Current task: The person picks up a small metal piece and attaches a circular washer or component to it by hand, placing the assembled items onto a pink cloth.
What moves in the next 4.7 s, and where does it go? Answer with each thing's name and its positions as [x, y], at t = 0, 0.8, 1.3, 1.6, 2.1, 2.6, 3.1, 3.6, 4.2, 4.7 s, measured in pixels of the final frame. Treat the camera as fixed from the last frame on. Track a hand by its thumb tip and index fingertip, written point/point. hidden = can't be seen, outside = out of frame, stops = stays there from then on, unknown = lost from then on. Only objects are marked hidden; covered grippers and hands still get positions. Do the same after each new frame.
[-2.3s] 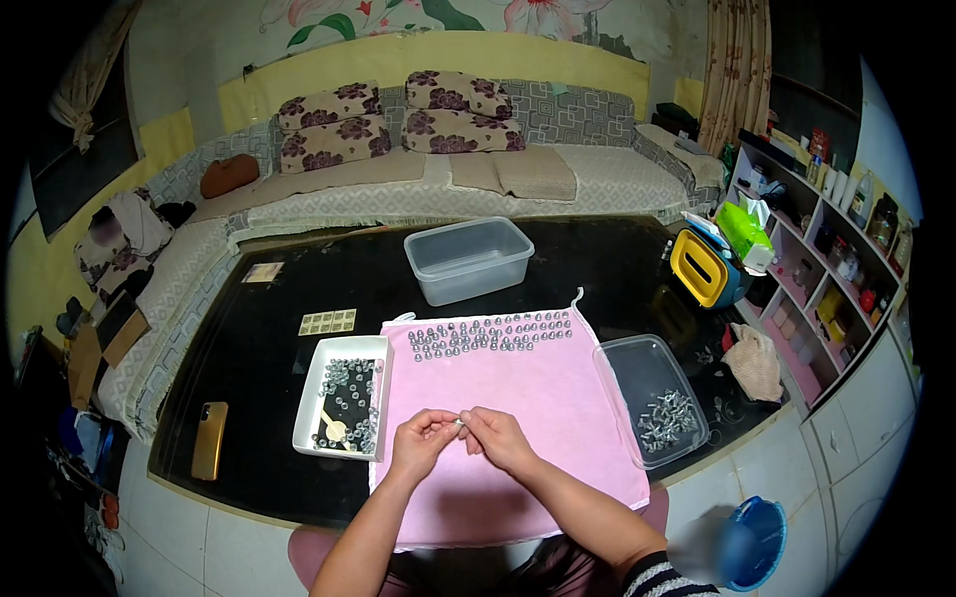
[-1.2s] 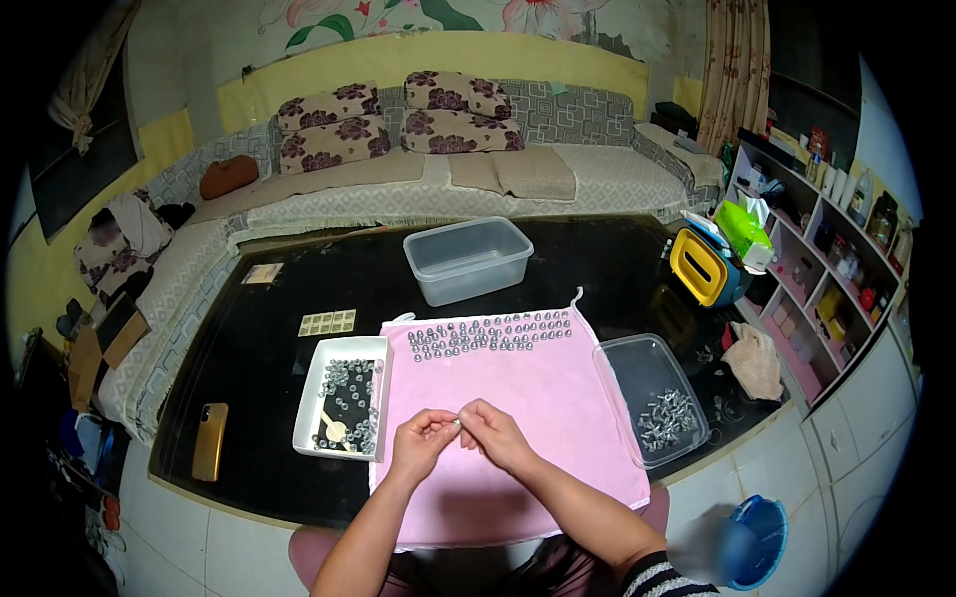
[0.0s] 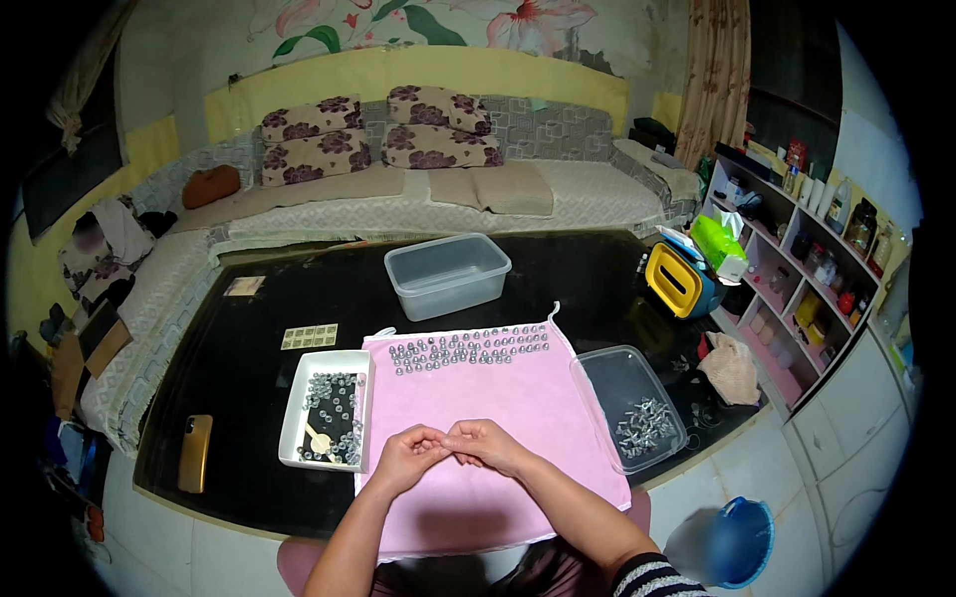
small metal bolt with nut: [444, 442] [515, 357] stops
small metal bolt: hidden hidden hidden hidden hidden [598, 400] [538, 426] [462, 438] [452, 439] [450, 440]
round metal washer nut: hidden hidden hidden hidden hidden hidden [347, 433] [418, 427] [446, 440] [445, 441]
left hand: [446, 449]/[445, 440] [446, 455]/[444, 436] [447, 455]/[446, 439] [445, 457]/[444, 443] [446, 455]/[447, 445] [344, 427]/[342, 418] [345, 438]/[343, 436] [414, 430]/[417, 421] [445, 447]/[444, 435] [447, 446]/[443, 432]
right hand: [447, 436]/[453, 451] [520, 360]/[520, 356] [524, 359]/[523, 353] [597, 390]/[596, 385] [627, 412]/[629, 409] [606, 402]/[609, 399] [542, 427]/[542, 423] [468, 441]/[467, 433] [452, 443]/[452, 438] [453, 441]/[453, 436]

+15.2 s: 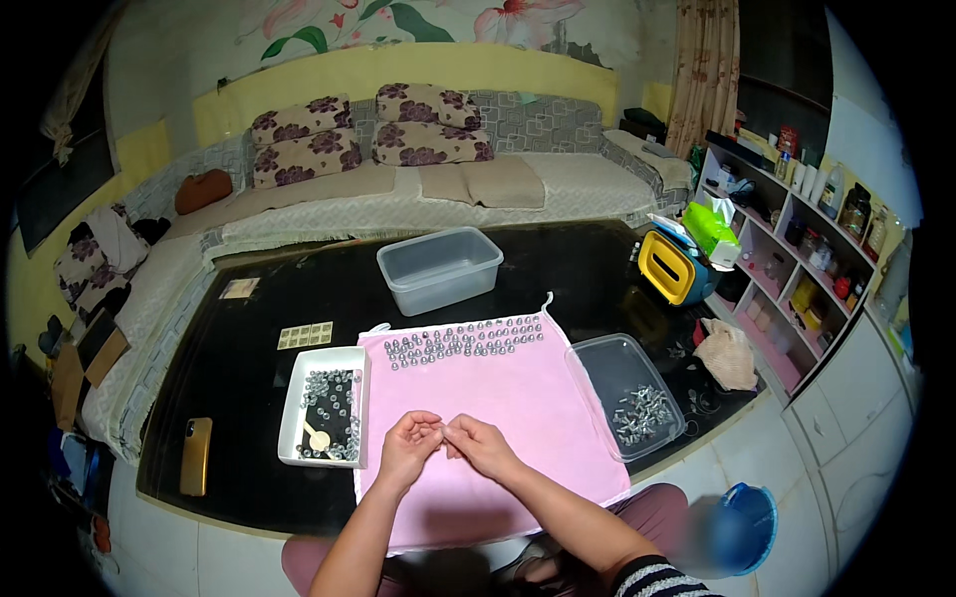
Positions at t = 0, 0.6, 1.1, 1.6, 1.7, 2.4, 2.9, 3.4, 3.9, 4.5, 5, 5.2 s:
small metal bolt: [445, 431] [442, 434] [479, 416] [520, 347] stops
round metal washer nut: [444, 431] [440, 434] [479, 416] [520, 348] stops
small metal bolt: hidden hidden hidden hidden hidden hidden hidden [553, 420] [509, 431] [487, 434] [486, 434] [466, 433]
round metal washer nut: hidden hidden hidden hidden hidden hidden hidden hidden hidden hidden [356, 418] [378, 405]
left hand: [442, 432]/[438, 420] [446, 437]/[442, 423] [444, 435]/[440, 420] [444, 435]/[438, 421] [444, 436]/[438, 422] [443, 441]/[439, 429] [453, 441]/[452, 431] [338, 423]/[333, 410] [345, 424]/[340, 422] [359, 435]/[357, 424] [357, 425]/[355, 414] [376, 412]/[376, 402]
right hand: [450, 427]/[449, 446] [447, 428]/[450, 444] [485, 409]/[482, 414] [524, 347]/[527, 344] [525, 346]/[527, 344] [558, 377]/[558, 369] [625, 399]/[629, 394] [556, 419]/[560, 414] [510, 431]/[513, 428] [489, 435]/[492, 432] [488, 435]/[491, 431] [468, 434]/[471, 429]

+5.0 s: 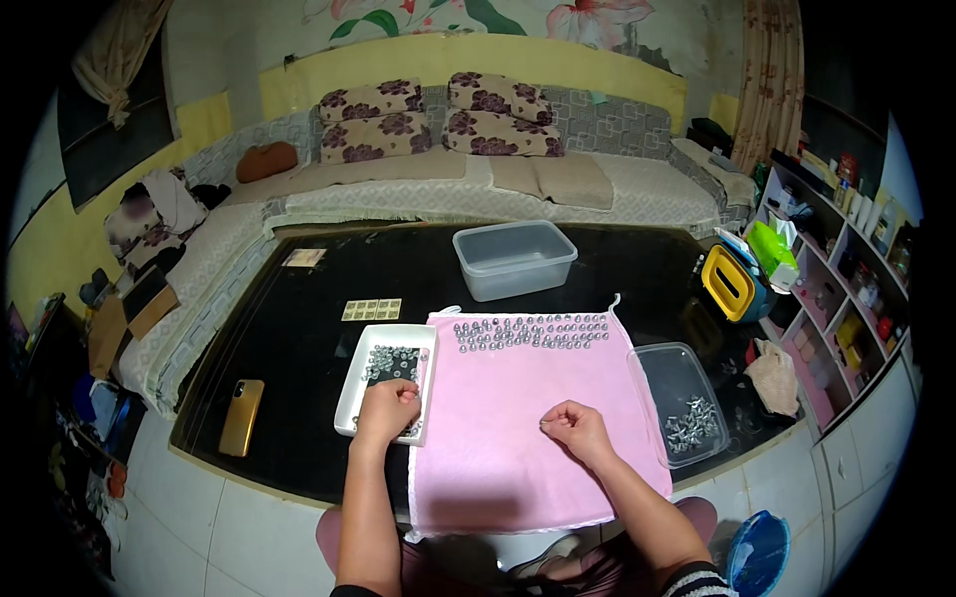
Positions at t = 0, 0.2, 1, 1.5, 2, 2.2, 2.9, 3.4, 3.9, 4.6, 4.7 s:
small metal bolt: [542, 425] [524, 422] [503, 418] stops
round metal washer nut: [417, 396] [444, 385] [498, 417] stops
left hand: [417, 403]/[415, 392] [441, 391]/[442, 382] [497, 420]/[495, 406] stops
right hand: [544, 427]/[547, 424] [527, 424]/[529, 418] [509, 416]/[507, 411] [510, 411]/[505, 415] [509, 411]/[502, 417] [510, 411]/[503, 416] [509, 412]/[504, 420] stops

